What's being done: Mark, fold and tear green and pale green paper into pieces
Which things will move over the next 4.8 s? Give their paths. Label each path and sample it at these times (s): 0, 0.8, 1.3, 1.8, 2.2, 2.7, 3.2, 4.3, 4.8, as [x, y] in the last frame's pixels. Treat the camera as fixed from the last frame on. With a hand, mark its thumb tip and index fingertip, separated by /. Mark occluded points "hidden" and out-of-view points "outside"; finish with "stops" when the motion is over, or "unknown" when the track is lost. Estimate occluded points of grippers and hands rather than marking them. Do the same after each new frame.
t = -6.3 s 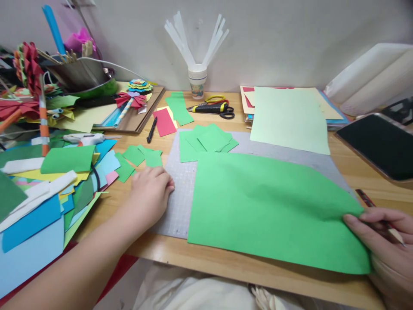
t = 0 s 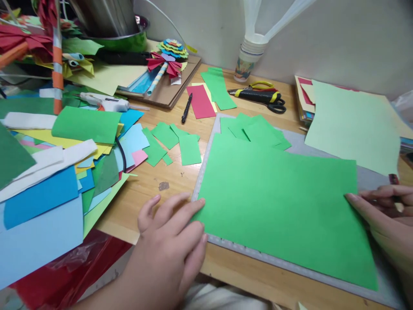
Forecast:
large green paper sheet: [279, 205] [277, 198] [275, 194] [271, 189] [272, 193] [271, 193] [271, 194] [282, 172] [269, 183]
red and black pencil: [396, 189] [334, 210] [276, 230] [293, 210] [279, 250] [270, 257] [266, 257] [240, 166] [220, 176]
left hand: [204, 232]/[200, 243] [207, 220]/[226, 219] [212, 223]/[227, 221] [216, 225]/[228, 220] [219, 227]/[231, 220] [217, 227]/[228, 220] [215, 227]/[227, 221] [219, 241]/[225, 217] [220, 239]/[222, 220]

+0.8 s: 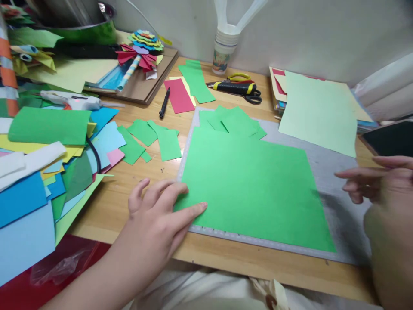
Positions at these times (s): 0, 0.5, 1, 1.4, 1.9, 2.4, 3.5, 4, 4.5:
large green paper sheet: [250, 185] [249, 182] [245, 177] [245, 181] [245, 181] [244, 182] [253, 160] [243, 172] [243, 173]
red and black pencil: [298, 190] [246, 214] [257, 194] [251, 231] [243, 239] [240, 240] [212, 158] [197, 170] [195, 170]
left hand: [187, 213]/[206, 210] [192, 216]/[207, 212] [196, 217]/[208, 211] [198, 218]/[210, 210] [197, 219]/[208, 211] [195, 219]/[206, 212] [200, 232]/[205, 208] stops

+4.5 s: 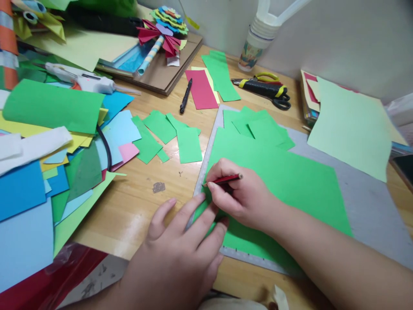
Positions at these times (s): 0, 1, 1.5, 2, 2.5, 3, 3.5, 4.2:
large green paper sheet: [279, 189] [280, 186] [285, 203] [292, 207] [301, 204] outside outside [332, 208]
red and black pencil: [224, 179] [228, 174] outside [367, 169] [367, 154] hidden outside [397, 178]
left hand: [223, 250]/[225, 226] [223, 250]/[227, 225] [212, 249]/[225, 227] [235, 251]/[238, 235] [234, 249]/[240, 237] [256, 172]/[215, 130] unknown
right hand: [210, 187]/[212, 192] [213, 180]/[215, 185] [388, 165]/[368, 156] [343, 167]/[354, 163] [330, 166]/[340, 155] unknown

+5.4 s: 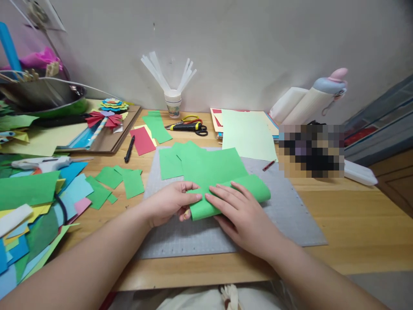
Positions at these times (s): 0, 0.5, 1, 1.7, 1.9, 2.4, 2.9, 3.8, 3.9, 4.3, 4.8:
large green paper sheet: [218, 177] [217, 178] [220, 182] stops
left hand: [206, 194]/[202, 195] [199, 192]/[195, 191] [200, 197]/[192, 198] [199, 200]/[193, 199] [199, 201]/[193, 199] [198, 201]/[193, 199] [196, 197]/[193, 198] [196, 198]/[193, 198] [196, 197]/[194, 198] [196, 197]/[193, 197] [194, 196]/[195, 192]
right hand: [220, 212]/[205, 198] [211, 226]/[196, 214] [209, 238]/[197, 226] [209, 247]/[196, 232] [208, 248]/[196, 234] stops

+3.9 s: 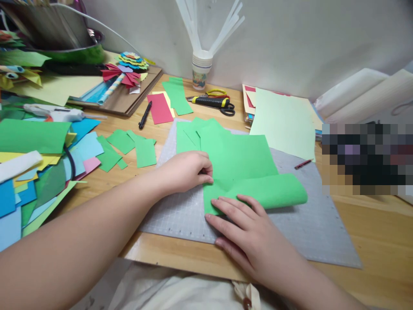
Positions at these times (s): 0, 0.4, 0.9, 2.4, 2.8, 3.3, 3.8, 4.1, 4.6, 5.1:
left hand: [210, 180]/[207, 180] [210, 180]/[207, 180] [208, 178]/[209, 175] [208, 179]/[209, 175] [208, 172]/[209, 174] [207, 172]/[209, 174] [208, 181]/[211, 175] [205, 176]/[210, 175] [212, 187]/[211, 174] [212, 188]/[211, 175]

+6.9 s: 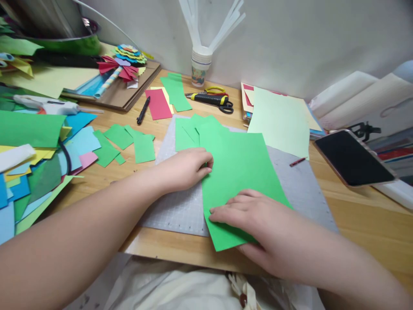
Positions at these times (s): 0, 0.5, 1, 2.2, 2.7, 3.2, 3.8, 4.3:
large green paper sheet: [241, 179] [238, 163] [238, 154] [241, 171] [241, 170] [238, 158] [236, 162] [240, 176]
left hand: [210, 171]/[210, 172] [216, 165]/[209, 174] [210, 180]/[204, 183] [212, 180]/[206, 180] [211, 180]/[206, 179] [217, 185]/[204, 185] [217, 199]/[203, 200] [214, 211]/[205, 218]
right hand: [236, 240]/[217, 235] [228, 195]/[235, 198] [220, 188]/[217, 171] [214, 228]/[203, 211] [221, 232]/[205, 217] [231, 184]/[225, 165] [235, 190]/[221, 177] [294, 219]/[271, 215]

